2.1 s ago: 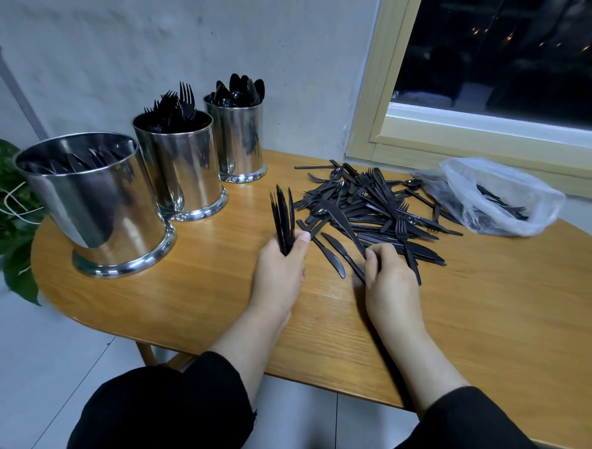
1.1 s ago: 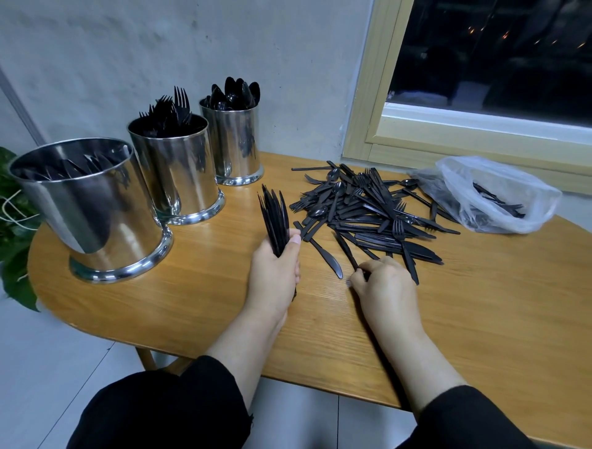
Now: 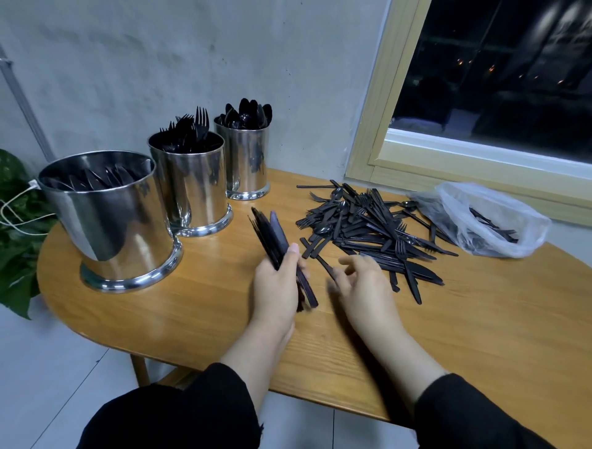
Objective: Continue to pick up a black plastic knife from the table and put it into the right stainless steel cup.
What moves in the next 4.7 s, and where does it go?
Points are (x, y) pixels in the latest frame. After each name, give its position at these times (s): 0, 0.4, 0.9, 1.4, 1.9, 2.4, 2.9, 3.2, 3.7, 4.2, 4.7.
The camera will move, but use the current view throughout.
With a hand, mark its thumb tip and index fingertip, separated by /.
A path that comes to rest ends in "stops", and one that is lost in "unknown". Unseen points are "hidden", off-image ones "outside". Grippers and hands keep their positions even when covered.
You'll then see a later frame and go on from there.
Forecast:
bunch of black plastic knives: (272, 245) (286, 245) (344, 271) (317, 246) (302, 242) (310, 240) (337, 208) (351, 208) (375, 213) (383, 216) (381, 215)
black plastic knife: (321, 262) (326, 268) (366, 285) hidden hidden hidden hidden hidden hidden hidden hidden
black plastic knife: hidden hidden hidden (364, 265) (366, 276) (361, 251) hidden hidden hidden hidden hidden
black plastic fork: (407, 270) (407, 270) (407, 270) (407, 270) (407, 270) (407, 270) (407, 270) (411, 270) (421, 241) (407, 223) (408, 221)
left hand: (293, 244)/(300, 256) (305, 250)/(308, 254) (343, 278)/(344, 287) (323, 261)/(323, 270) (319, 256)/(318, 260) (334, 247)/(341, 263) (356, 219)/(360, 215) (371, 218)/(360, 233) (393, 217)/(393, 233) (397, 229)/(392, 247) (395, 228)/(397, 239)
right hand: (334, 271)/(338, 264) (337, 279)/(342, 276) (368, 283)/(371, 283) (376, 277)/(380, 279) (375, 289)/(378, 295) (378, 278)/(371, 270) (413, 245)/(413, 246) (394, 244)/(400, 235) (440, 217)/(440, 220) (447, 237)/(443, 231) (435, 241)/(432, 240)

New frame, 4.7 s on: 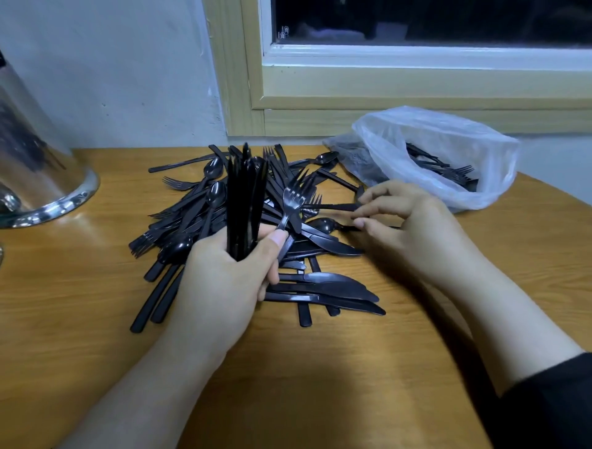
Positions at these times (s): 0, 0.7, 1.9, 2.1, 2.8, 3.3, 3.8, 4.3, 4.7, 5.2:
bunch of black plastic knives: (243, 213) (276, 231) (176, 193) (168, 189) (233, 205) (28, 208) (36, 201) (25, 200) (71, 207) (17, 209)
black plastic fork: (347, 207) (323, 223) (229, 194) (221, 185) hidden hidden hidden hidden hidden hidden
black plastic fork: hidden hidden (307, 234) (319, 201) (277, 219) (85, 207) hidden hidden hidden hidden
black plastic fork: hidden hidden hidden hidden hidden hidden (151, 246) (127, 170) (125, 217) (62, 205)
bunch of black plastic forks: hidden hidden (220, 188) (212, 181) (260, 209) (75, 197) (64, 196) (58, 189) (108, 205) (52, 205)
left hand: (276, 230)/(283, 250) (287, 238)/(291, 253) (217, 210)/(235, 222) (209, 206)/(227, 208) (260, 224)/(273, 226) (85, 225)/(103, 256) (73, 219)/(87, 244) (65, 216)/(84, 232) (107, 229)/(126, 232) (61, 221)/(77, 219)
right hand: (358, 222)/(353, 222) (361, 182)/(369, 198) (321, 186)/(323, 192) (337, 150)/(335, 151) (284, 163)/(284, 164) (215, 191)/(211, 183) (147, 250)/(136, 231) (126, 123)/(127, 140) (127, 165)/(146, 167) (156, 230)/(143, 212)

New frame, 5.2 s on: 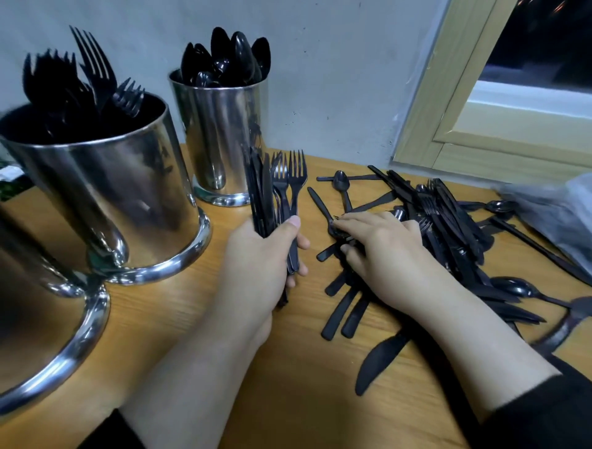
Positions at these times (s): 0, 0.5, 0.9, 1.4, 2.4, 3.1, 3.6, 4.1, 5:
bunch of black plastic knives: (263, 199) (273, 199) (273, 197) (279, 197) (268, 198) (281, 192) (335, 220) (332, 201) (306, 204)
black plastic fork: (326, 213) (326, 231) (328, 232) (334, 221) hidden hidden hidden hidden hidden
black plastic fork: hidden hidden hidden (359, 216) (359, 216) (380, 203) (375, 197) hidden hidden
bunch of black plastic forks: (287, 202) (297, 200) (299, 199) (293, 159) (297, 201) (307, 182) (359, 203) (364, 198) (340, 211)
left hand: (291, 217)/(299, 218) (299, 219)/(305, 222) (300, 217)/(305, 223) (290, 204)/(297, 216) (296, 214)/(300, 215) (307, 206)/(311, 214) (348, 239)/(349, 242) (360, 227)/(367, 237) (345, 231)/(349, 233)
right hand: (343, 242)/(331, 221) (348, 238)/(340, 239) (348, 234)/(341, 235) (378, 190)/(370, 193) (346, 230)/(336, 233) (401, 158)/(403, 146) (385, 178)/(387, 178) (436, 213)/(431, 209) (404, 226)/(404, 217)

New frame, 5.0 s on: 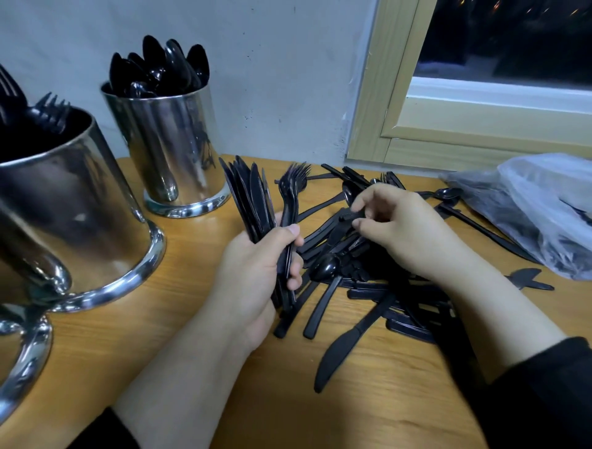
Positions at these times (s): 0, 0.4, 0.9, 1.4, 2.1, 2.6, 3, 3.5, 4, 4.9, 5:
bunch of black plastic knives: (254, 208) (245, 212) (246, 218) (232, 208) (242, 210) (271, 217) (272, 215) (218, 203) (221, 204) (333, 226) (343, 225)
black plastic spoon: (352, 196) (320, 214) (321, 238) (285, 209) (287, 211) (317, 220) (314, 215) hidden hidden hidden hidden
black plastic spoon: hidden hidden hidden hidden (335, 247) (335, 229) hidden hidden hidden hidden hidden
black plastic spoon: (288, 197) (288, 197) (288, 197) hidden hidden hidden hidden (296, 198) (313, 189) (387, 249) (396, 247)
bunch of black plastic spoons: hidden hidden hidden hidden hidden hidden hidden (254, 195) (254, 196) (385, 243) (396, 243)
bunch of black plastic forks: (289, 213) (269, 211) (268, 212) (254, 210) (260, 206) (290, 209) (295, 213) (235, 199) (237, 198) (358, 228) (369, 227)
left hand: (296, 231)/(299, 233) (300, 229)/(294, 240) (290, 237)/(289, 257) (263, 233)/(270, 236) (268, 235)/(273, 235) (294, 243)/(295, 242) (302, 242)/(305, 252) (250, 221)/(252, 224) (252, 221)/(252, 220) (373, 269)/(373, 270) (387, 263)/(388, 265)
right hand: (354, 221)/(353, 212) (332, 222)/(331, 219) (319, 242)/(317, 240) (341, 260)/(317, 237) (337, 241)/(323, 228) (353, 207)/(345, 230) (358, 204)/(350, 208) (294, 181)/(304, 159) (308, 155)/(307, 147) (498, 202)/(490, 220) (511, 235)/(507, 245)

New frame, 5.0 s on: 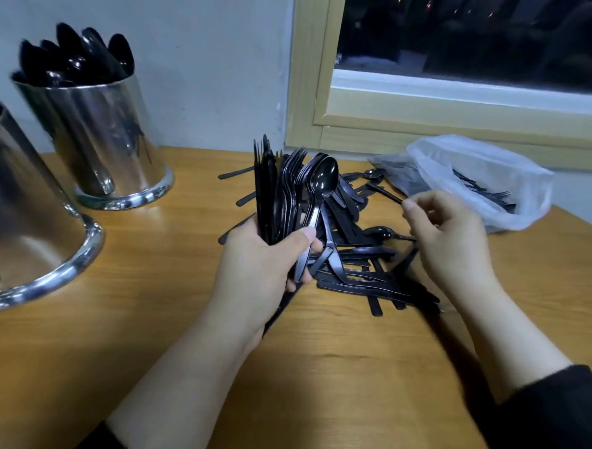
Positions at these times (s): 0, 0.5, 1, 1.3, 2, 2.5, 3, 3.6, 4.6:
bunch of black plastic knives: (266, 199) (280, 207) (287, 212) (321, 227) (302, 218) (236, 207) hidden outside hidden
black plastic spoon: (314, 215) (327, 220) hidden hidden hidden hidden hidden hidden hidden
black plastic spoon: (394, 236) (386, 238) (397, 231) (362, 237) (353, 236) hidden hidden hidden hidden
bunch of black plastic spoons: (312, 211) (324, 216) (324, 216) (350, 224) (352, 235) (331, 211) outside outside hidden
bunch of black plastic forks: (289, 199) (303, 204) (308, 205) (341, 215) (330, 218) (267, 222) hidden outside hidden
left hand: (305, 229)/(307, 230) (315, 236)/(319, 236) (315, 235)/(318, 236) (341, 241)/(343, 243) (341, 251)/(353, 246) (289, 228)/(291, 243) unknown
right hand: (406, 199)/(404, 208) (387, 241)/(369, 225) (399, 192)/(399, 194) (374, 201)/(377, 213) (368, 203)/(360, 202) (354, 165)/(343, 167) outside outside unknown

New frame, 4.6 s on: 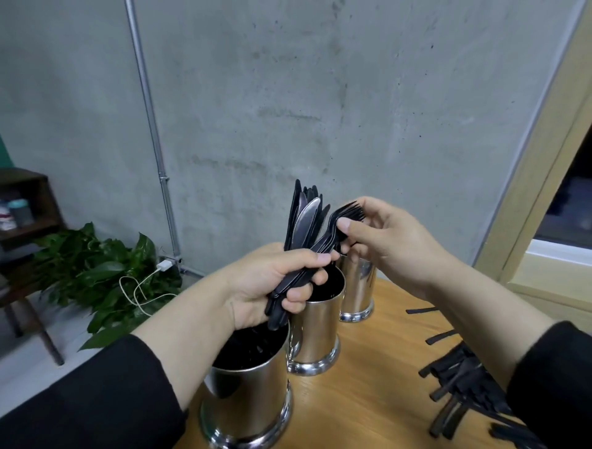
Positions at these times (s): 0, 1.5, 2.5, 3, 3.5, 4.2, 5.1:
bunch of black plastic knives: (302, 227) (247, 233) hidden hidden hidden hidden hidden
black plastic knife: hidden hidden hidden hidden outside (464, 435) (482, 444)
left hand: (334, 262)/(341, 262) (276, 259)/(271, 270) (394, 315)/(395, 302) outside outside outside outside
right hand: (339, 223)/(335, 222) (256, 208)/(261, 193) (450, 414)/(439, 405) outside outside outside outside

